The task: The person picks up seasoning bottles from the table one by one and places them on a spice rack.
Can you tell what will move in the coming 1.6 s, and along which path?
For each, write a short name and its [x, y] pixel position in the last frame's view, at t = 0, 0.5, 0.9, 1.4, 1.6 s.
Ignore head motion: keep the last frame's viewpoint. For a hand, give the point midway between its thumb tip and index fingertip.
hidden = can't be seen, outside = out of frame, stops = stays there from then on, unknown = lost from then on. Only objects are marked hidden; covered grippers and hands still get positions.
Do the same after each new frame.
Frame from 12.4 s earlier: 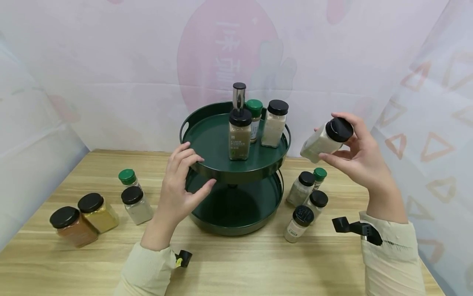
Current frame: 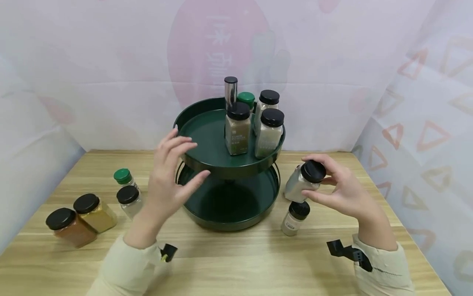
left hand: [197, 158] [177, 148] stops

